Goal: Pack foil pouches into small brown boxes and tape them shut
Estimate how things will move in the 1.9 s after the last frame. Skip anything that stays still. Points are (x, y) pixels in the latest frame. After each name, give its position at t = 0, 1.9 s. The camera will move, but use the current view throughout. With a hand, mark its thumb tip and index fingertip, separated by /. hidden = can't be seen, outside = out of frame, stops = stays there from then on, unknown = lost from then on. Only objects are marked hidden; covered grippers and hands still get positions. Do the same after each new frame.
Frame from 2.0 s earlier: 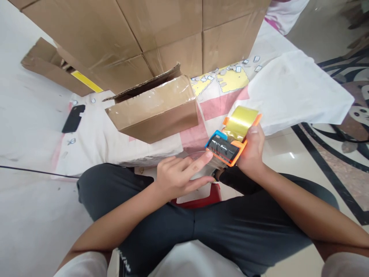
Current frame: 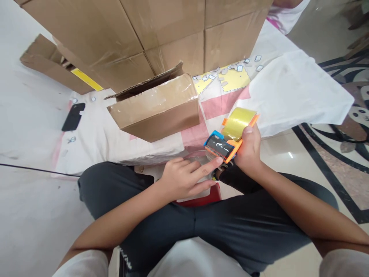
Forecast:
orange and blue tape dispenser with yellowish tape roll: (232, 136) (232, 173)
left hand: (214, 182)/(219, 159) (203, 206)/(209, 186)
right hand: (248, 126)/(230, 123) (256, 173)/(236, 156)

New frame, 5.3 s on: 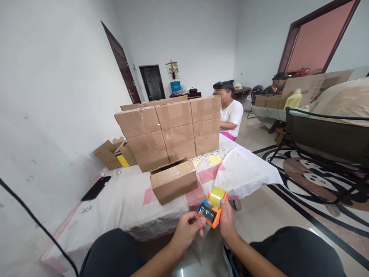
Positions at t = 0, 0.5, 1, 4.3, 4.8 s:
orange and blue tape dispenser with yellowish tape roll: (213, 207) (215, 208) (216, 204) (197, 189) (197, 186)
left hand: (207, 216)/(201, 230) (210, 218)/(203, 230) (208, 214)/(205, 224) (187, 220)/(181, 222) (174, 209)/(180, 220)
right hand: (221, 198)/(213, 199) (225, 200)/(216, 203) (223, 195)/(216, 198) (196, 184)/(192, 178) unknown

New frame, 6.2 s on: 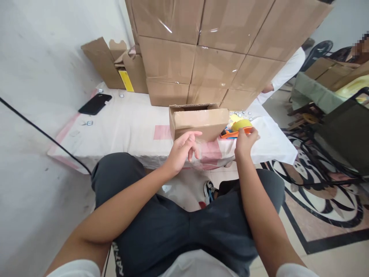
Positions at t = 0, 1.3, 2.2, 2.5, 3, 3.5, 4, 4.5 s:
small brown cardboard box: (198, 122) (198, 121) (192, 114) stops
left hand: (194, 134)/(202, 135) (191, 134)/(198, 116) (184, 127)/(186, 119) (183, 127)/(186, 119) (183, 128)/(187, 115) (183, 129)/(188, 116) (181, 129)/(191, 122) (183, 130)/(191, 124)

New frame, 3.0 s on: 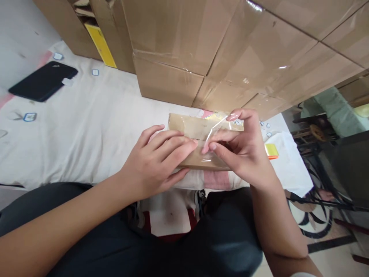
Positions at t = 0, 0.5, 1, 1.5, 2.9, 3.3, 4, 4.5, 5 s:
small brown cardboard box: (202, 142) (203, 142) (203, 143) (203, 142) (206, 152) (208, 150) (211, 149) (221, 147) (211, 149)
left hand: (186, 165)/(197, 147) (186, 166)/(200, 151) (183, 164)/(202, 157) (186, 166)/(201, 160) (189, 175)/(204, 161) (183, 164)/(202, 160) (184, 166)/(201, 164) (184, 166)/(201, 162) (182, 165)/(196, 161)
right hand: (210, 148)/(227, 122) (212, 146)/(229, 124) (207, 147)/(221, 123) (222, 124)/(227, 122) (212, 122)/(221, 125) (198, 135)/(208, 129) (215, 146)/(228, 125) (294, 147)/(292, 148) (264, 135)/(260, 132)

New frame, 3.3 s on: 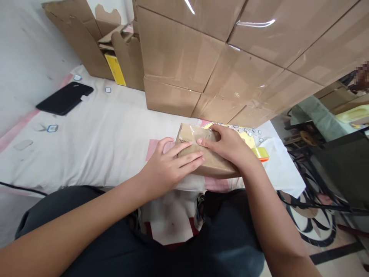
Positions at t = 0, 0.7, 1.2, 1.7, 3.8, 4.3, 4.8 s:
small brown cardboard box: (207, 152) (209, 151) (214, 150) (205, 153) hidden (208, 156) (211, 159)
right hand: (198, 140)/(206, 135) (213, 149)/(223, 132) (279, 149)/(279, 150) (256, 140)/(253, 138) (266, 170)/(260, 168) (241, 177)/(235, 173) (246, 174)/(244, 175)

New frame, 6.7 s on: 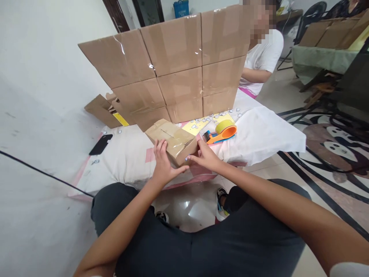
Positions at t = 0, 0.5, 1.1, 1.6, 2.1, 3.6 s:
small brown cardboard box: (172, 142) (172, 142) (171, 142) (170, 141) (173, 142) (268, 96)
left hand: (187, 167)/(170, 143) (187, 159)/(174, 146) (185, 158)/(173, 146) (185, 159)/(172, 147) (186, 160)/(172, 147) (272, 107)/(270, 94)
right hand: (188, 157)/(195, 149) (189, 156)/(196, 150) (190, 156)/(195, 149) (190, 154)/(195, 149) (187, 160)/(193, 145) (264, 121)/(279, 113)

